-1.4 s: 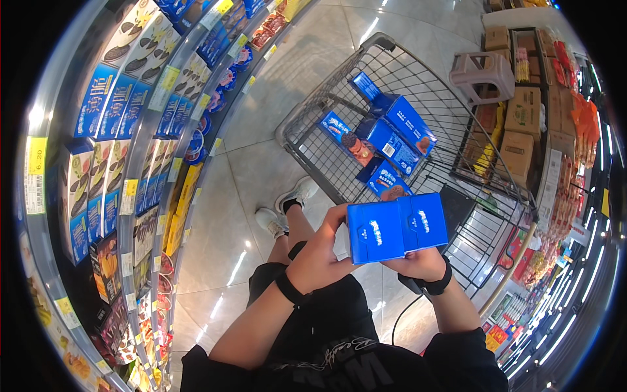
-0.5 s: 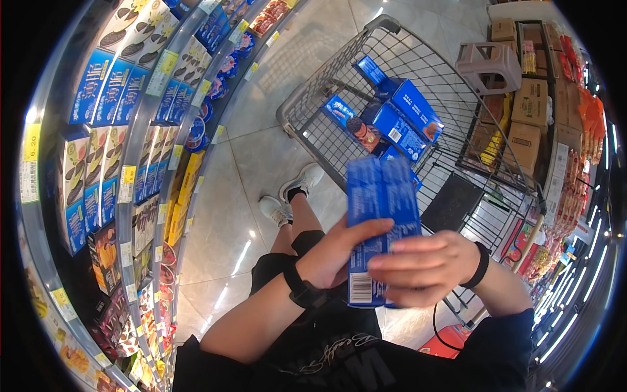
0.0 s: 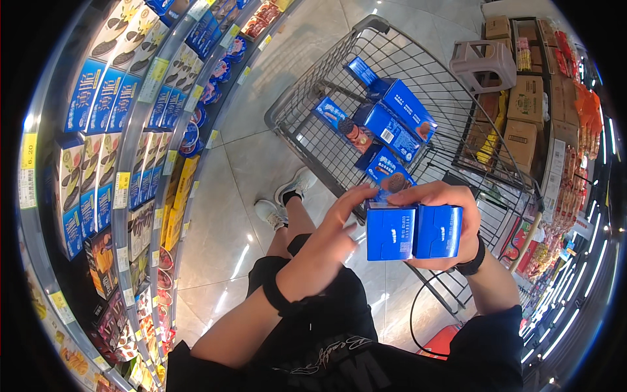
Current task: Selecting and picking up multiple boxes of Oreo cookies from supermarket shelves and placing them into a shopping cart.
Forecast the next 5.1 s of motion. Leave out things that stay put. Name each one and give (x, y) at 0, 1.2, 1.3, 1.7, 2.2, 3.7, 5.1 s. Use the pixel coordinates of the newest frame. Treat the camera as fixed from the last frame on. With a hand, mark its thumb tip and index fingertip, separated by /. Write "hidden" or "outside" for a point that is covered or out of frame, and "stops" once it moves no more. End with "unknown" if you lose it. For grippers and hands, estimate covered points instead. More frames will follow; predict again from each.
blue and brown Oreo box: (390, 232) (366, 244) (363, 243) (293, 194) (276, 214) (291, 251) hidden
blue and brown Oreo box: (437, 230) (416, 234) (413, 236) (354, 176) (348, 153) (330, 219) (190, 173)
left hand: (352, 220)/(353, 183) (394, 258)/(377, 198) (393, 255)/(373, 197) (363, 212)/(337, 165) (267, 219)/(265, 175) (288, 234)/(290, 211) unknown
right hand: (406, 260)/(425, 200) (394, 263)/(394, 207) (393, 264)/(393, 205) (373, 229)/(384, 151) (353, 211)/(355, 149) (341, 249)/(329, 196) (180, 250)/(174, 164)

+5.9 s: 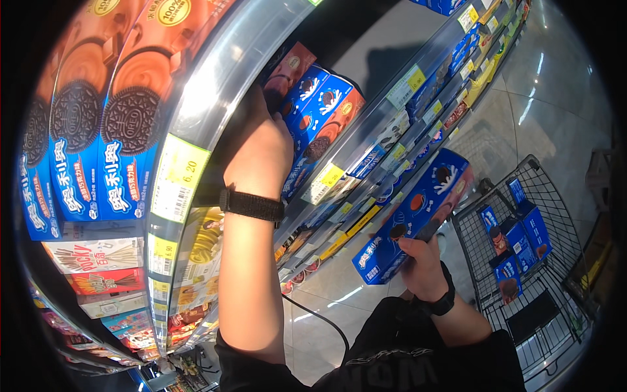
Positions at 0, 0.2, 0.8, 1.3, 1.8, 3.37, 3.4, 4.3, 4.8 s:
blue and brown Oreo box: (415, 217) (411, 211) (343, 90) (289, 104) (277, 118) stops
blue and brown Oreo box: (495, 232) (495, 232) (495, 232) hidden hidden (499, 240) (503, 239) (472, 269) (458, 378)
blue and brown Oreo box: (516, 191) (516, 191) (516, 191) hidden hidden (519, 191) (518, 190) (548, 213) (536, 367)
left hand: (277, 113)/(256, 86) (279, 115)/(252, 92) (323, 159)/(286, 115) (263, 141)/(241, 114) (269, 137)/(249, 109) (490, 246)/(491, 237) (493, 246)/(494, 237) (448, 295)/(446, 273) (405, 368)/(435, 315)
right hand: (400, 240)/(396, 212) (403, 237)/(400, 206) (324, 133)/(356, 83) (325, 79)/(325, 47) (391, 60)/(392, 38) (521, 205)/(524, 197) (520, 201)/(523, 193) (548, 221)/(561, 207) outside/(564, 353)

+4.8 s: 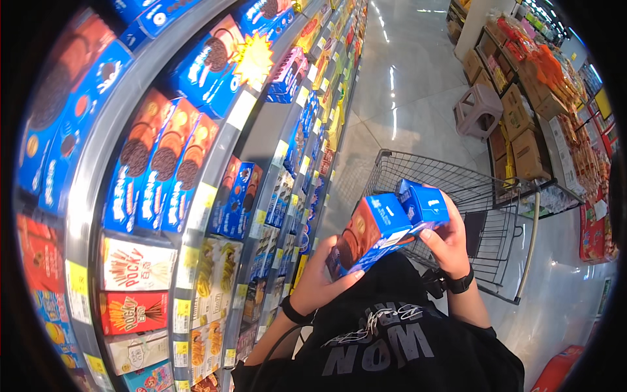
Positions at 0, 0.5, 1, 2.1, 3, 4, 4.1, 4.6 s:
blue and brown Oreo box: (369, 233) (330, 285) (352, 294) (286, 308) (321, 320) (318, 308) (330, 295) (311, 228)
blue and brown Oreo box: (423, 206) (342, 309) (335, 340) (359, 291) (363, 317) (357, 299) (362, 287) (318, 221)
left hand: (359, 274)/(345, 235) (350, 291)/(329, 255) (344, 301)/(318, 268) (343, 315)/(336, 268) (336, 299)/(324, 280) (332, 282)/(316, 263) (336, 276)/(319, 256) (342, 242)/(329, 214)
right hand: (420, 234)/(429, 186) (363, 306)/(363, 241) (349, 346)/(378, 237) (419, 257)/(408, 205) (367, 295)/(365, 246) (357, 282)/(357, 236) (355, 277)/(351, 236) (342, 268)/(339, 201)

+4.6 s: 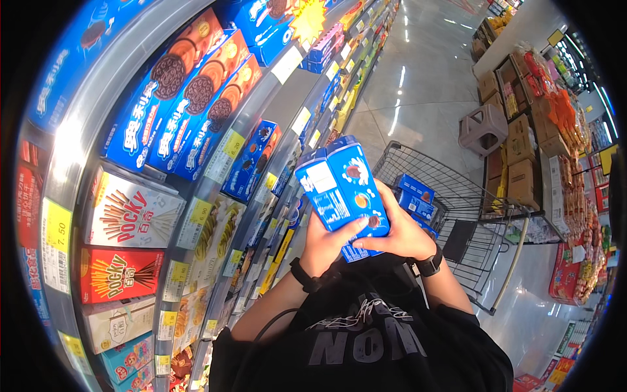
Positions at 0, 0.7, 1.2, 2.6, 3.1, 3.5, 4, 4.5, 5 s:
blue and brown Oreo box: (328, 201) (369, 186) (375, 187) (389, 193) (403, 205) (380, 229) (337, 271) (323, 269) (331, 295)
blue and brown Oreo box: (359, 193) (403, 179) (408, 177) (416, 191) (413, 189) (373, 210) (307, 242) (295, 242) (305, 275)
left hand: (364, 220)/(352, 190) (387, 187)/(375, 173) (387, 186)/(370, 172) (410, 200)/(385, 176) (399, 225)/(380, 188) (362, 242)/(346, 202) (342, 317)/(274, 283) (321, 316)/(256, 304) (329, 342)/(272, 336)
right hand: (359, 246)/(367, 179) (401, 214)/(402, 169) (422, 200)/(410, 171) (420, 195)/(417, 168) (423, 210)/(430, 149) (390, 225)/(386, 184) (341, 215)/(317, 181) (335, 196)/(315, 182) (347, 214)/(319, 197)

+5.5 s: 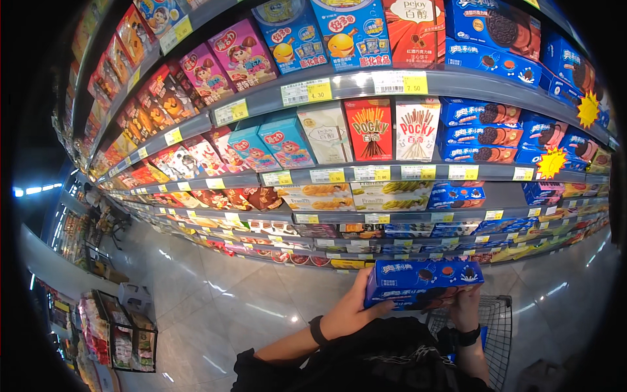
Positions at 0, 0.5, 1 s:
left hand: (392, 304)/(385, 268) (384, 295)/(376, 267) (380, 282)/(375, 261)

